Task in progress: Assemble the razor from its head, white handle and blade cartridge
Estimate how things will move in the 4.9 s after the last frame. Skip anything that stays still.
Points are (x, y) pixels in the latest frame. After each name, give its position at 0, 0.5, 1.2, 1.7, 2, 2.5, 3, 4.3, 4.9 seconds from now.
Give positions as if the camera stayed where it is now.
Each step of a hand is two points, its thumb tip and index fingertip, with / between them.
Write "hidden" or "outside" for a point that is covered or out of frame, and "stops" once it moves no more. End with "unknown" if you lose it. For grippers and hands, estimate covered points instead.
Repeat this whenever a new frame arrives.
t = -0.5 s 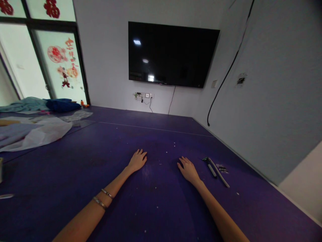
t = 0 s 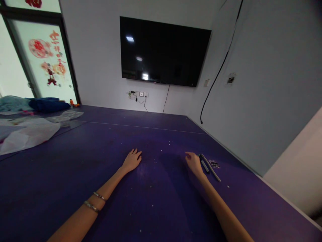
razor with grey grip and dark metal head: (204, 164) (203, 163) (201, 161) (181, 149) (169, 150) (159, 161) (152, 159) stops
left hand: (141, 156)/(142, 152) (141, 156)/(142, 152) (141, 156)/(142, 153) (164, 150)/(164, 153) (172, 150)/(171, 156) (162, 158)/(159, 162) (154, 157)/(152, 161) stops
right hand: (187, 157)/(184, 152) (204, 163)/(204, 162) (203, 163)/(202, 163) (182, 152)/(180, 151) (173, 155)/(170, 154) (172, 154)/(173, 149) (183, 156)/(182, 153) (210, 161)/(212, 163) (209, 168)/(212, 172)

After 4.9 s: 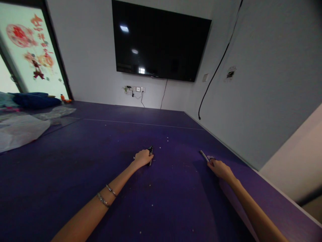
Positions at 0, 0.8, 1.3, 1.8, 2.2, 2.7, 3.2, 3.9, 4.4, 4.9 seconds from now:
long curved white handle: (209, 162) (159, 159) stops
dark blade cartridge pack: (213, 159) (213, 159) (213, 159) (213, 159) (213, 159) (212, 157) (212, 158) (171, 153) (166, 155) (165, 155)
right hand: (207, 163)/(210, 167) (159, 158)/(160, 160) (158, 155)/(160, 159) (206, 156)/(198, 151) (219, 163)/(211, 155) (216, 162)/(207, 155) (216, 162)/(207, 154) (173, 156)/(168, 146) (167, 159)/(163, 148) (165, 160)/(162, 149)

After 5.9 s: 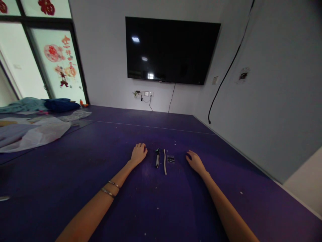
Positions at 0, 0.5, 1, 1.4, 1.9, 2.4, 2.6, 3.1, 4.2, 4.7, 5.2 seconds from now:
razor with grey grip and dark metal head: (157, 159) (157, 159) (157, 159) (157, 159) (157, 159) (158, 156) (157, 150) (153, 148) (151, 153) (151, 153) (150, 149)
left hand: (146, 149)/(146, 147) (144, 150)/(143, 147) (144, 150)/(143, 147) (144, 149)/(143, 147) (162, 156)/(158, 155) (160, 152)/(158, 154) (159, 145)/(157, 150) (154, 144)/(156, 147) (153, 146)/(152, 151) (153, 146)/(152, 151) (153, 141)/(152, 148)

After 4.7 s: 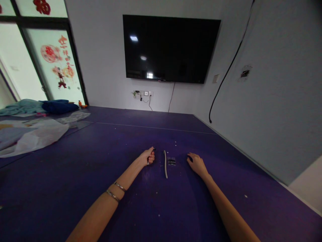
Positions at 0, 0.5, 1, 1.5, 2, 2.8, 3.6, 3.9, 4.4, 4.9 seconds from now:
razor with grey grip and dark metal head: (151, 155) (150, 151) (153, 150) (157, 150) (159, 151) (162, 152) (161, 149) (162, 149) (160, 149) (163, 150)
long curved white handle: (166, 165) (166, 165) (166, 165) (166, 165) (165, 164) (169, 160) (179, 141) (176, 147) (177, 148) (179, 146)
left hand: (153, 148)/(152, 153) (153, 142)/(153, 149) (156, 147)/(159, 146) (162, 148)/(159, 147) (163, 151)/(161, 149) (166, 154)/(163, 151) (166, 154)/(164, 151) (167, 154)/(165, 151) stops

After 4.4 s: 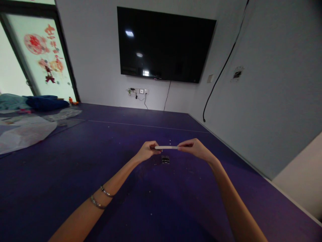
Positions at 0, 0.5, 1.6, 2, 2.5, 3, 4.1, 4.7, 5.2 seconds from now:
razor with grey grip and dark metal head: (154, 149) (157, 149) (157, 153) (158, 154) (156, 153) (157, 154) (155, 154) (155, 153) (158, 154)
right hand: (179, 149)/(177, 148) (181, 147)/(179, 147) (182, 153)/(179, 153) (183, 152)/(180, 152) (183, 152)/(180, 152) (183, 153)/(181, 153) (184, 153)/(181, 153) (184, 152)/(181, 153) (185, 151)/(183, 151)

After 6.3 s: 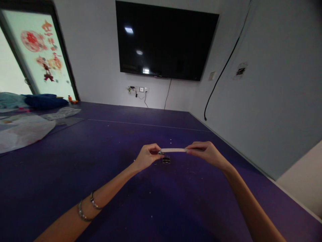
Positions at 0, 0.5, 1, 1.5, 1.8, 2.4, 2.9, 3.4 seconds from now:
long curved white handle: (177, 150) (179, 152) (182, 150) (186, 137) (190, 136) (177, 158) (173, 161) (170, 166)
left hand: (165, 157)/(162, 155) (165, 158)/(162, 155) (166, 158)/(164, 155) (167, 156)/(164, 153) (164, 151)/(163, 150) (158, 146)/(162, 148) (160, 148)/(162, 150) (160, 148)/(161, 150)
right hand: (188, 152)/(185, 151) (189, 153)/(186, 153) (191, 152)/(188, 152) (194, 143)/(189, 139) (192, 145)/(188, 146) (178, 164)/(174, 168) (175, 170)/(171, 174) (170, 171)/(167, 176)

